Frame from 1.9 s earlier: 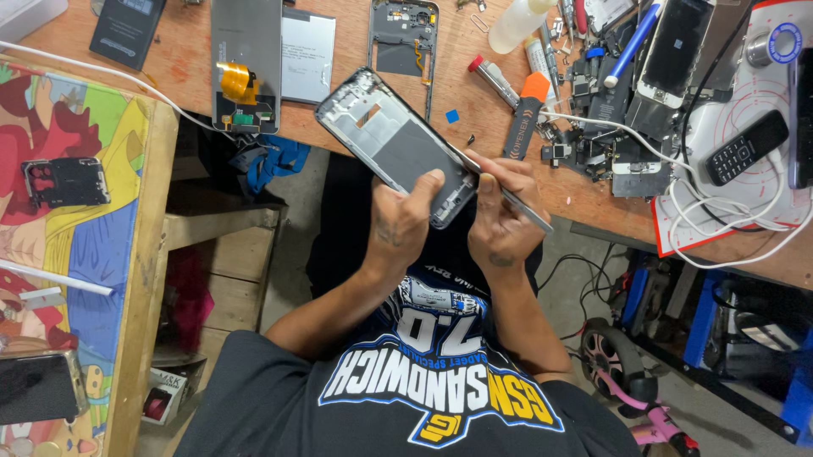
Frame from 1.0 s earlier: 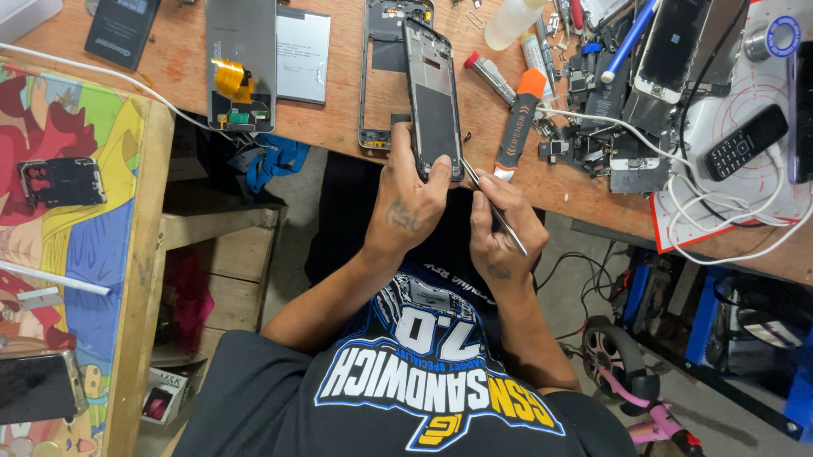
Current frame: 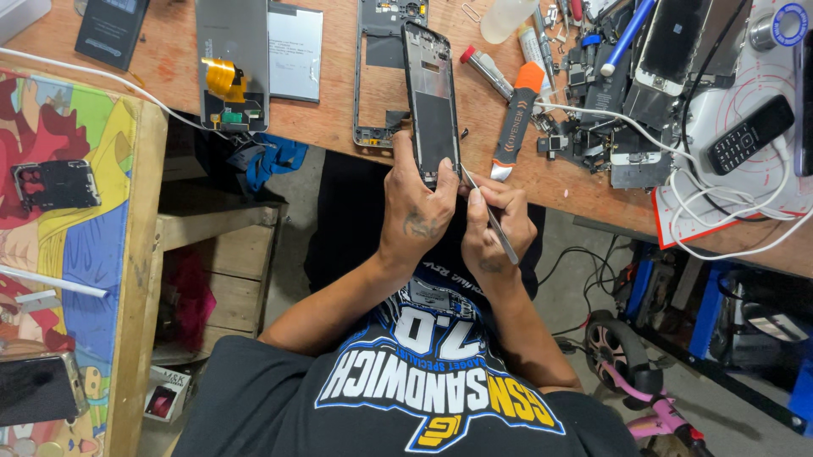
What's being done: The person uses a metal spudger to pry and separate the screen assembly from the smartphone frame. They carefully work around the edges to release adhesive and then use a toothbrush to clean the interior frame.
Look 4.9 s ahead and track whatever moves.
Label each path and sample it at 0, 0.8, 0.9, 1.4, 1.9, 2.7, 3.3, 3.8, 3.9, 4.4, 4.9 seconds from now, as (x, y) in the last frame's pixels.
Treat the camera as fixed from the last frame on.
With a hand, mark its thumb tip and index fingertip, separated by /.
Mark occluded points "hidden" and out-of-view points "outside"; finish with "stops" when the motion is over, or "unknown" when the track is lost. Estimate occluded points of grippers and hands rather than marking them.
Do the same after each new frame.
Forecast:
thin metal spudger: (489, 215) (487, 203) (488, 213) (487, 202) (484, 189) (484, 194) (486, 172) (490, 219) (487, 204) (487, 195) (476, 172)
right hand: (477, 189)/(486, 195) (475, 178)/(484, 186) (478, 189)/(485, 197) (476, 177)/(483, 183) (475, 163)/(480, 169) (473, 170)/(481, 176) (474, 148)/(480, 156) (478, 192)/(484, 201) (474, 178)/(481, 184) (477, 172)/(483, 179) (464, 151)/(472, 157)

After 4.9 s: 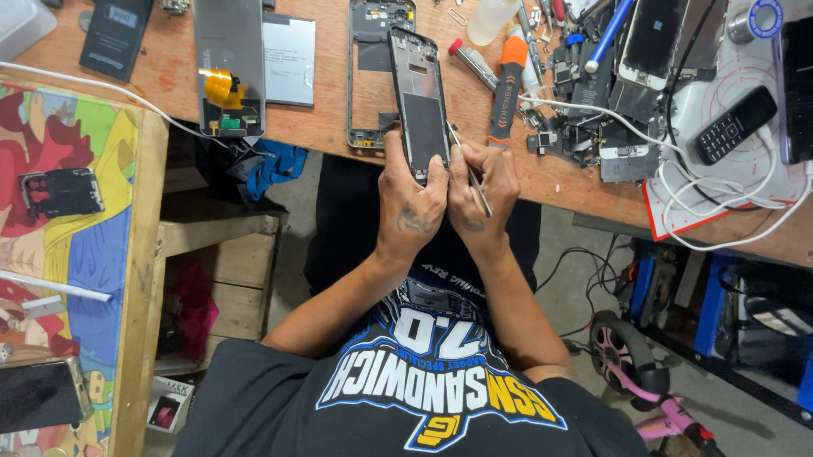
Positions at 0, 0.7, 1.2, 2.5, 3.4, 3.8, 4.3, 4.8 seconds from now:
thin metal spudger: (470, 171) (477, 223) (479, 224) (479, 223) (475, 219) (477, 222) (471, 215) (471, 195)
right hand: (457, 151)/(465, 157) (463, 205)/(474, 208) (467, 202)/(475, 210) (464, 205)/(478, 204) (458, 199)/(469, 198) (461, 203)/(471, 201) (458, 194)/(467, 194) (456, 177)/(467, 176)

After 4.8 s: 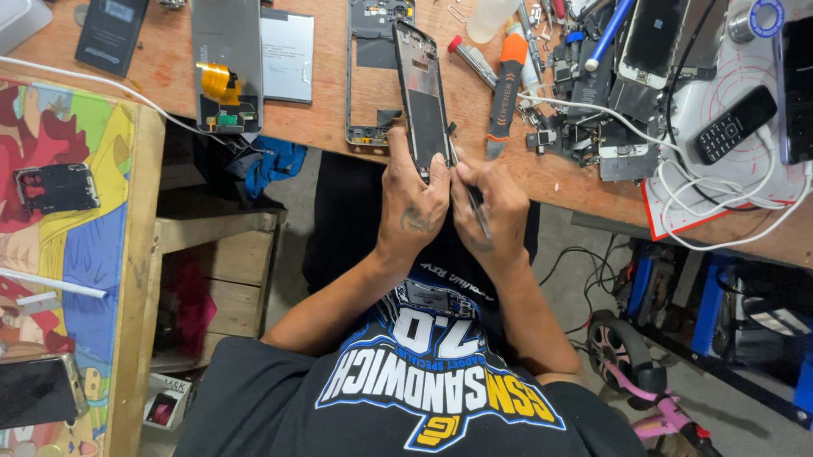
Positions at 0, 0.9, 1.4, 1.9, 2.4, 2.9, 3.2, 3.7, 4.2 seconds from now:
black smartphone frame: (422, 99) (420, 103) (423, 104) (425, 103) (423, 106) (422, 143) (421, 160) (409, 172) (390, 156)
thin metal spudger: (470, 193) (462, 130) (462, 113) (459, 103) (460, 99) (524, 137) (539, 128) (524, 119) (480, 130)
left hand: (440, 156)/(423, 136) (439, 158)/(421, 140) (440, 160)/(421, 143) (442, 160)/(422, 142) (442, 159)/(424, 140) (415, 204)/(411, 162) (404, 221)/(407, 183) (392, 230)/(396, 198) (384, 198)/(384, 174)
right hand: (455, 175)/(465, 174) (448, 112)/(458, 115) (448, 92)/(462, 102) (448, 85)/(458, 89) (448, 80)/(457, 87) (503, 123)/(519, 118) (505, 112)/(515, 91) (466, 121)/(492, 98) (452, 114)/(462, 105)

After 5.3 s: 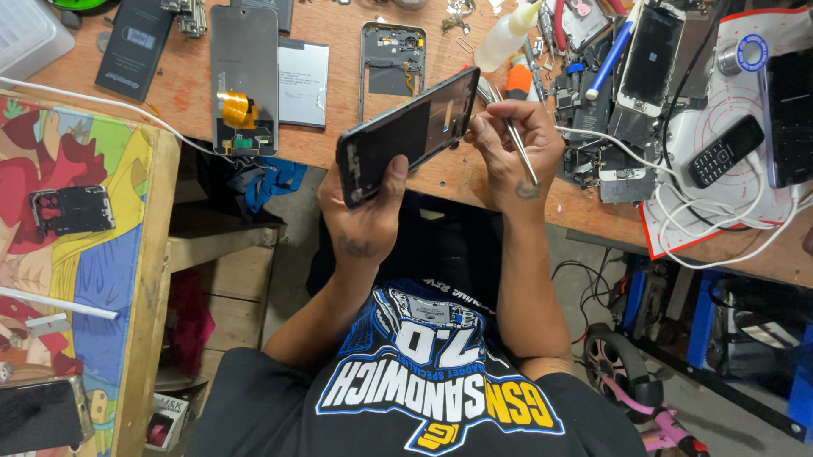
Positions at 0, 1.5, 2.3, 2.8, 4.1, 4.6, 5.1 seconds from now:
black smartphone frame: (409, 133) (413, 125) (398, 123) (385, 114) (400, 121) (384, 115) (390, 116)
thin metal spudger: (516, 137) (505, 148) (496, 157) (503, 159) (498, 156) (507, 159) (508, 161)
left hand: (399, 163)/(390, 148) (410, 146)/(402, 137) (400, 138)/(392, 134) (381, 129)/(378, 124) (397, 134)/(393, 142) (372, 124)/(373, 121) (371, 123)/(372, 114)
right hand: (478, 120)/(493, 110) (478, 119)/(477, 122) (472, 125)/(479, 134) (475, 130)/(488, 139) (471, 124)/(481, 133) (487, 134)/(488, 123) (482, 133)/(475, 143)

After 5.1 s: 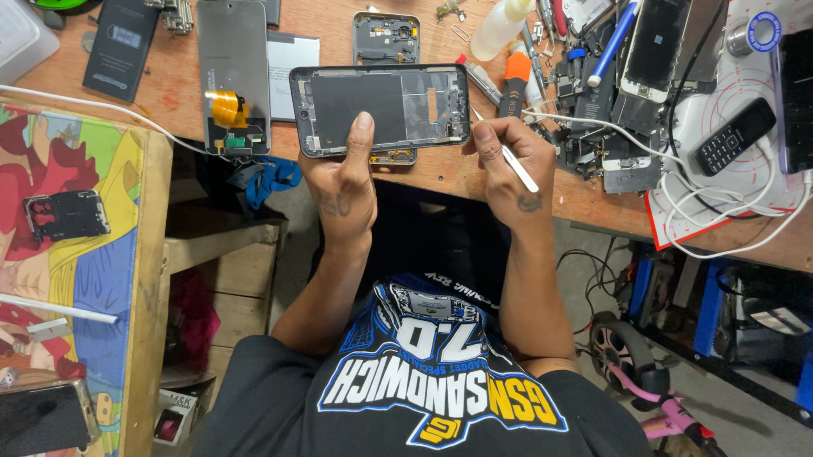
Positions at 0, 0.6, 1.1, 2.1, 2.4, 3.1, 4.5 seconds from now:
black smartphone frame: (381, 110) (384, 110) (381, 115) (399, 127) (394, 134) (386, 144) (379, 149)
thin metal spudger: (507, 154) (494, 163) (508, 157) (515, 149) (517, 175) (491, 195) (487, 202)
left hand: (362, 119)/(363, 109) (371, 122)/(369, 116) (364, 123)/(364, 115) (446, 172)/(408, 99) (443, 173)/(395, 100) (413, 159)/(411, 148) (403, 153)/(401, 161)
right hand: (479, 125)/(472, 135) (455, 149)/(463, 134) (469, 137)/(481, 134) (494, 133)/(488, 112) (505, 161)/(499, 129) (480, 179)/(486, 180) (476, 185)/(482, 189)

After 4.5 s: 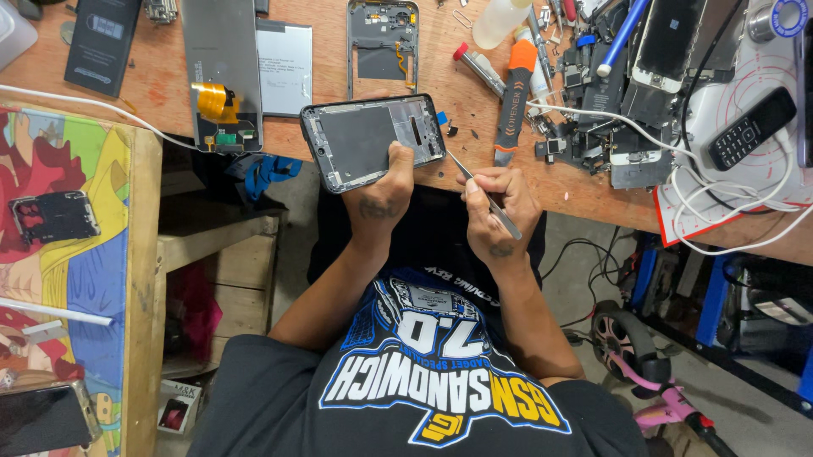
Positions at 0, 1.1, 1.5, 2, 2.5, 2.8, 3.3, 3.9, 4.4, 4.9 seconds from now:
thin metal spudger: (486, 197) (475, 178) (475, 189) (471, 185) (472, 203) (472, 201) (468, 206) (466, 191) (466, 184) (465, 179)
right hand: (474, 178)/(480, 183) (465, 158)/(468, 163) (463, 172)/(471, 173) (461, 166)/(469, 171) (461, 184)/(470, 188) (459, 190)/(469, 190) (458, 195)/(462, 198) (455, 181)/(460, 184) (452, 170)/(458, 174) (451, 165)/(456, 167)

